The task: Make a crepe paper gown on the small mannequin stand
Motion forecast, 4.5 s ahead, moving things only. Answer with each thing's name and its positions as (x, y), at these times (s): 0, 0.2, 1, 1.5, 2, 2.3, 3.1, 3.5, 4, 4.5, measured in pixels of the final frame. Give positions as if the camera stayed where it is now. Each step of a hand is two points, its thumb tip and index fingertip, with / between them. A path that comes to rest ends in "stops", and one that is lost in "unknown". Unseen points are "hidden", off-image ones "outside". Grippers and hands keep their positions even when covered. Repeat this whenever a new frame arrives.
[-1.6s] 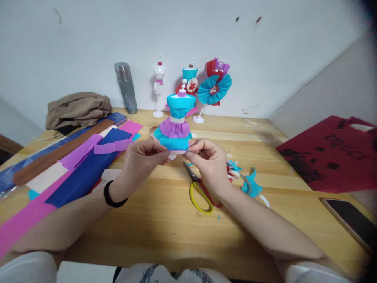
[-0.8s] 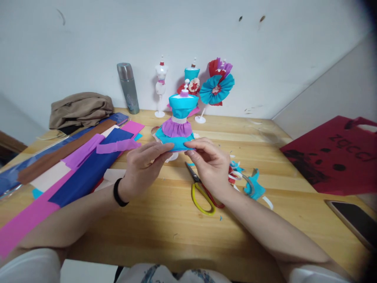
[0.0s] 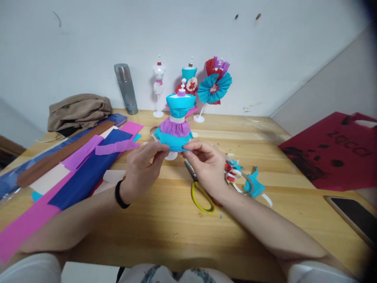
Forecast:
layered turquoise, purple and cream crepe paper: (175, 144) (175, 143) (180, 156) (179, 159) (178, 158) (177, 159) (180, 158) (180, 155) (178, 164) (169, 169)
left hand: (166, 150)/(170, 151) (168, 152)/(169, 152) (172, 157)/(174, 160) (175, 158)/(174, 159) (182, 164)/(180, 158) (180, 157)/(176, 159) (180, 154)/(173, 158) (175, 148)/(169, 156) (179, 163)/(175, 156) (178, 155)/(172, 155)
right hand: (185, 150)/(184, 149) (184, 151)/(185, 148) (176, 158)/(176, 157) (177, 155)/(180, 160) (178, 156)/(178, 161) (178, 156)/(178, 158) (175, 157)/(177, 155) (181, 156)/(191, 162) (184, 157)/(195, 161) (172, 169)/(190, 173)

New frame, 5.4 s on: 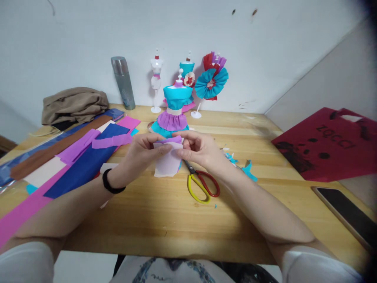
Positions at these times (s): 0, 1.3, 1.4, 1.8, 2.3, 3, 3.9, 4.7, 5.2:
layered turquoise, purple and cream crepe paper: (168, 156) (166, 163) (166, 166) (166, 165) (167, 164) (167, 157) (166, 154) (171, 146) (173, 143)
left hand: (177, 147)/(173, 148) (177, 149)/(173, 151) (177, 148)/(173, 149) (176, 147)/(172, 149) (177, 150)/(171, 150) (171, 142)/(168, 146) (168, 142)/(170, 143) (172, 142)/(171, 140) (173, 141)/(167, 142)
right hand: (173, 152)/(171, 141) (179, 149)/(183, 152) (177, 148)/(181, 151) (173, 151)/(178, 148) (175, 144)/(182, 153) (177, 145)/(179, 143) (177, 143)/(179, 141) (179, 141)/(180, 140) (180, 142)/(183, 141)

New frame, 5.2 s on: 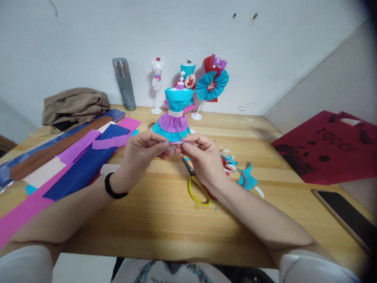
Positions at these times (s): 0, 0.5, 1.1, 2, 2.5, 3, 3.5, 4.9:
layered turquoise, purple and cream crepe paper: (174, 145) (174, 145) (175, 144) (173, 140) (175, 139) (174, 137) stops
left hand: (175, 143)/(168, 143) (174, 142)/(169, 144) (175, 144)/(166, 144) (166, 143)/(168, 142) (176, 143)/(169, 143) (170, 144)/(170, 140) (166, 143)/(167, 142) (167, 142)/(168, 143)

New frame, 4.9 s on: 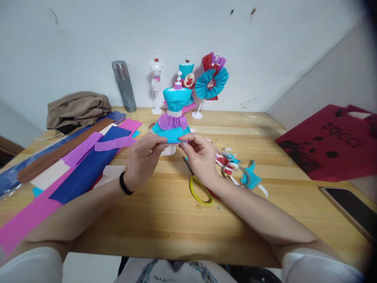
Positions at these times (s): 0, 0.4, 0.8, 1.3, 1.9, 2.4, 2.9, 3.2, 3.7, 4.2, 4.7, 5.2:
right hand: (181, 143)/(177, 141) (180, 144)/(181, 141) (185, 145)/(186, 144) (184, 146)/(179, 140) (182, 144)/(178, 141) (182, 145)/(184, 143) (183, 144)/(179, 140) (184, 144)/(176, 137) (182, 142)/(176, 141) (180, 145)/(183, 143) (183, 144)/(178, 142) (183, 144)/(171, 138)

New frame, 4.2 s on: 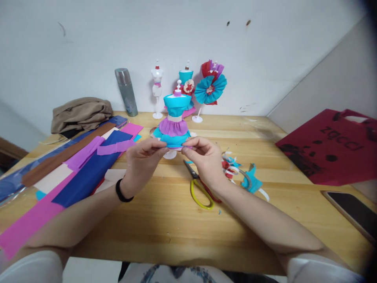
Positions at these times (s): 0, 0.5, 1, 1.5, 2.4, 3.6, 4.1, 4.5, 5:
left hand: (169, 149)/(167, 147) (169, 148)/(172, 144) (166, 147)/(170, 143) (165, 146)/(168, 145) (166, 148)/(171, 148) (173, 151)/(170, 146) (174, 152)/(170, 143) (172, 153)/(171, 140) (167, 148)/(171, 143)
right hand: (181, 149)/(183, 147) (183, 148)/(179, 147) (183, 148)/(172, 143) (184, 147)/(174, 146) (187, 146)/(185, 146) (183, 149)/(183, 149) (185, 150)/(180, 144) (183, 148)/(181, 139) (183, 147)/(173, 144)

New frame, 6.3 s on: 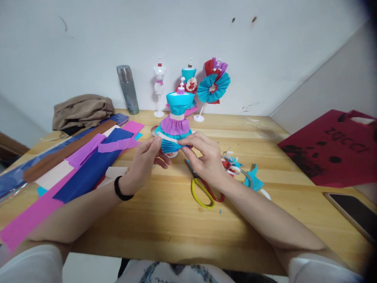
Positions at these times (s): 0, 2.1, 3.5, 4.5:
layered turquoise, purple and cream crepe paper: (170, 144) (174, 150) (178, 148) (176, 147)
left hand: (168, 137)/(170, 149) (181, 154)/(172, 153) (181, 156)/(174, 151) (182, 152)/(175, 151)

